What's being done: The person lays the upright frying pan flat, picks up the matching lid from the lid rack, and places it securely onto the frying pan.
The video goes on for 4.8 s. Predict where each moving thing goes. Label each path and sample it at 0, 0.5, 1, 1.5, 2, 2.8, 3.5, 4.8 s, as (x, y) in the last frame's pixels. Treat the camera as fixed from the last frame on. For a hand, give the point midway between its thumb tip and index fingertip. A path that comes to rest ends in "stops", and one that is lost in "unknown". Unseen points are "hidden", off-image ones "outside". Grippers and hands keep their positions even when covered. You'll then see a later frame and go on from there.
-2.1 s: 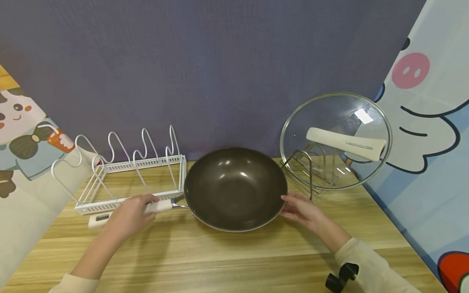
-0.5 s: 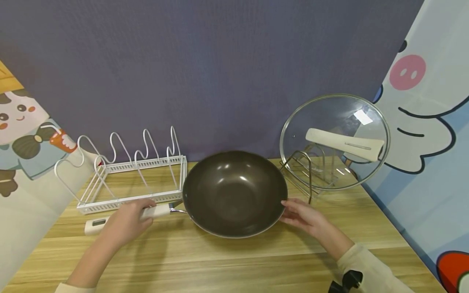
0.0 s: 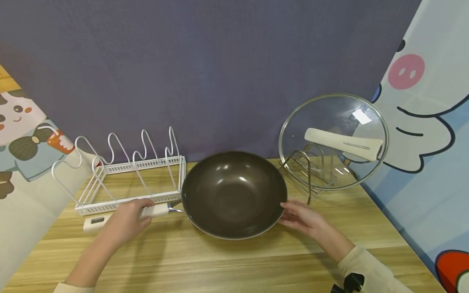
left hand: (152, 214) (153, 214) (153, 214) (153, 211) (152, 210) (155, 206) (166, 199) (210, 174)
right hand: (281, 206) (281, 206) (284, 197) (285, 197) (286, 198) (286, 201) (292, 199) (304, 187)

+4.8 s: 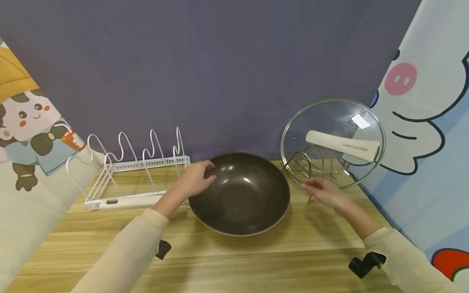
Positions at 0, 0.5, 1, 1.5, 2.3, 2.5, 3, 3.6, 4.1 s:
left hand: (216, 172) (240, 159) (261, 154) (275, 152) (293, 155) (297, 156) (303, 156) stops
right hand: (305, 186) (313, 173) (321, 158) (331, 144) (346, 138) (346, 141) (350, 142) (346, 143) (341, 146)

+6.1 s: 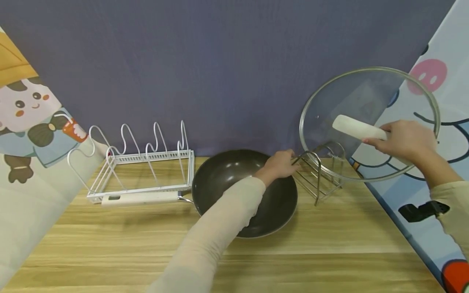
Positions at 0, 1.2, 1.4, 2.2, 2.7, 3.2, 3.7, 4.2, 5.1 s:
glass lid with white handle: (369, 125) (381, 113) (383, 112) (386, 98) (373, 96) (354, 106) (335, 116) (329, 119) (318, 117)
left hand: (300, 161) (293, 156) (293, 155) (293, 150) (292, 140) (285, 144) (272, 154) (267, 156) (258, 153)
right hand: (378, 137) (386, 137) (389, 139) (391, 134) (377, 135) (361, 140) (347, 149) (343, 153) (330, 152)

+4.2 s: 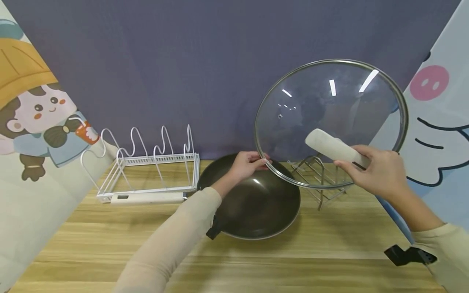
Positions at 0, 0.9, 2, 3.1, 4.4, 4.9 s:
glass lid with white handle: (331, 124) (321, 122) (309, 125) (300, 132) (292, 142) (289, 145)
left hand: (271, 160) (262, 157) (244, 163) (208, 175) (186, 192) (180, 199)
right hand: (346, 158) (333, 157) (320, 155) (312, 159) (307, 164) (305, 167)

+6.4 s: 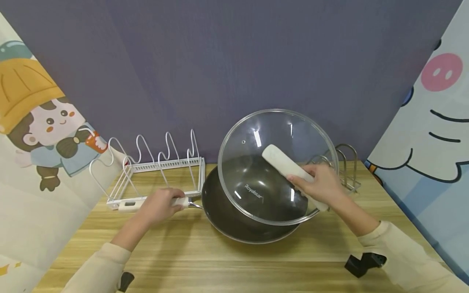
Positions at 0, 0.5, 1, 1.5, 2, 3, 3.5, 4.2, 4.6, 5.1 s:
glass lid with white handle: (278, 167) (278, 174) (277, 177) (277, 178) (277, 178) (277, 177) (276, 177) (274, 178) stops
right hand: (295, 176) (294, 182) (294, 184) (291, 183) (291, 182) (292, 181) (291, 179) (290, 178) (288, 176) (286, 176)

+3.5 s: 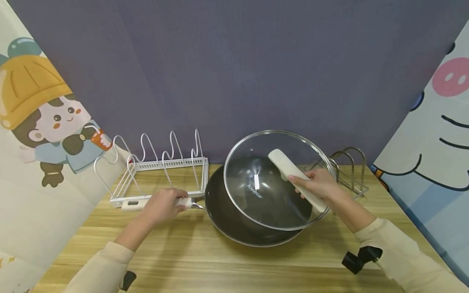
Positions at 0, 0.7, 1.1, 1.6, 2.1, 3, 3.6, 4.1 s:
glass lid with white handle: (280, 180) (278, 181) (277, 180) (276, 180) (275, 180) (275, 182) (274, 184) (273, 186)
right hand: (295, 182) (294, 181) (292, 179) (290, 178) (289, 179) (288, 183) (287, 184) (285, 186)

